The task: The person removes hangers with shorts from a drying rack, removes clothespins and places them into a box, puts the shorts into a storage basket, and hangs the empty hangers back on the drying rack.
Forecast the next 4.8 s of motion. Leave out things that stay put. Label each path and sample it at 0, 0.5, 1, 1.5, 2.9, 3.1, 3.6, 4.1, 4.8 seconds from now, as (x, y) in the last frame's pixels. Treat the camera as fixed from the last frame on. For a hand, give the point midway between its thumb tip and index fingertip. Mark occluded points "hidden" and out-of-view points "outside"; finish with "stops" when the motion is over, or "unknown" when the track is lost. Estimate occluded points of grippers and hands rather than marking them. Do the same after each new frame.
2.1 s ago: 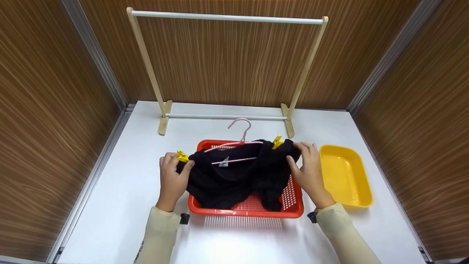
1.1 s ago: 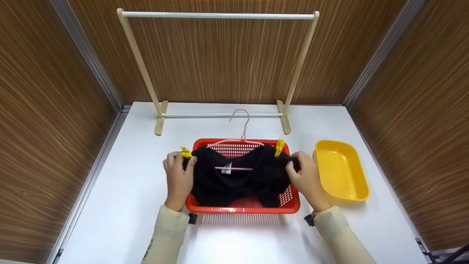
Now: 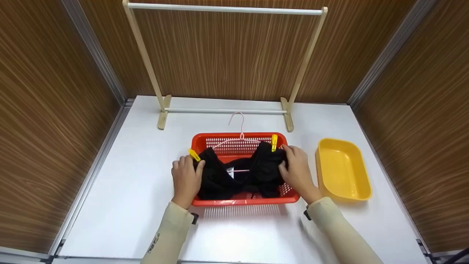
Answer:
yellow clothespin: (274, 143) (280, 146) (280, 151) stops

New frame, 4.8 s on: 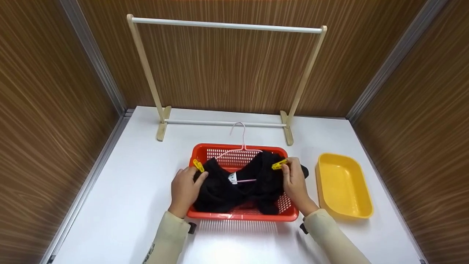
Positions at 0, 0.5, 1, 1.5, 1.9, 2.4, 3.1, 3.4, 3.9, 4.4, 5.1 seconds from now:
yellow clothespin: (279, 164) (280, 162) (282, 162) (280, 161) (280, 161) (281, 162) (282, 162) (282, 163) (283, 162) (333, 160) (334, 180)
right hand: (286, 162) (286, 159) (291, 159) (289, 158) (288, 157) (288, 158) (289, 159) (290, 159) (290, 158) (332, 159) (334, 175)

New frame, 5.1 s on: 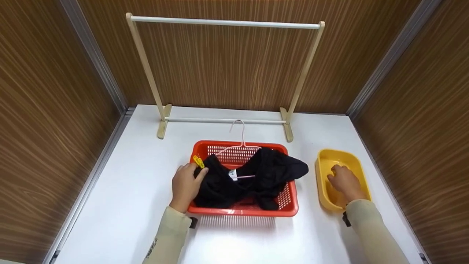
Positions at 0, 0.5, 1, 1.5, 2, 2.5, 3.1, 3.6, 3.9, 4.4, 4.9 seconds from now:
right hand: (333, 171) (335, 156) (286, 154) (279, 156) stops

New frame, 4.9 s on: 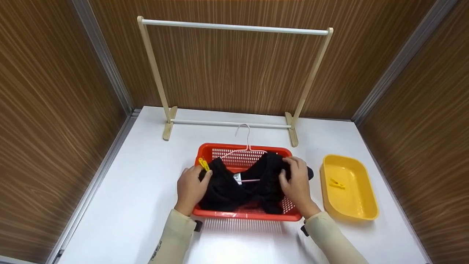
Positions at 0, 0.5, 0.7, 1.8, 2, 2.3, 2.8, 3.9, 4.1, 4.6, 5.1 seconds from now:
yellow clothespin: (204, 164) (204, 164) (204, 164) (204, 164) (204, 164) (204, 163) (202, 166) (207, 166) (211, 163) (257, 153) (284, 163)
right hand: (287, 162) (287, 165) (286, 166) (249, 162) (227, 156) (209, 158) (207, 162) (214, 165) (218, 161) (266, 153) (292, 162)

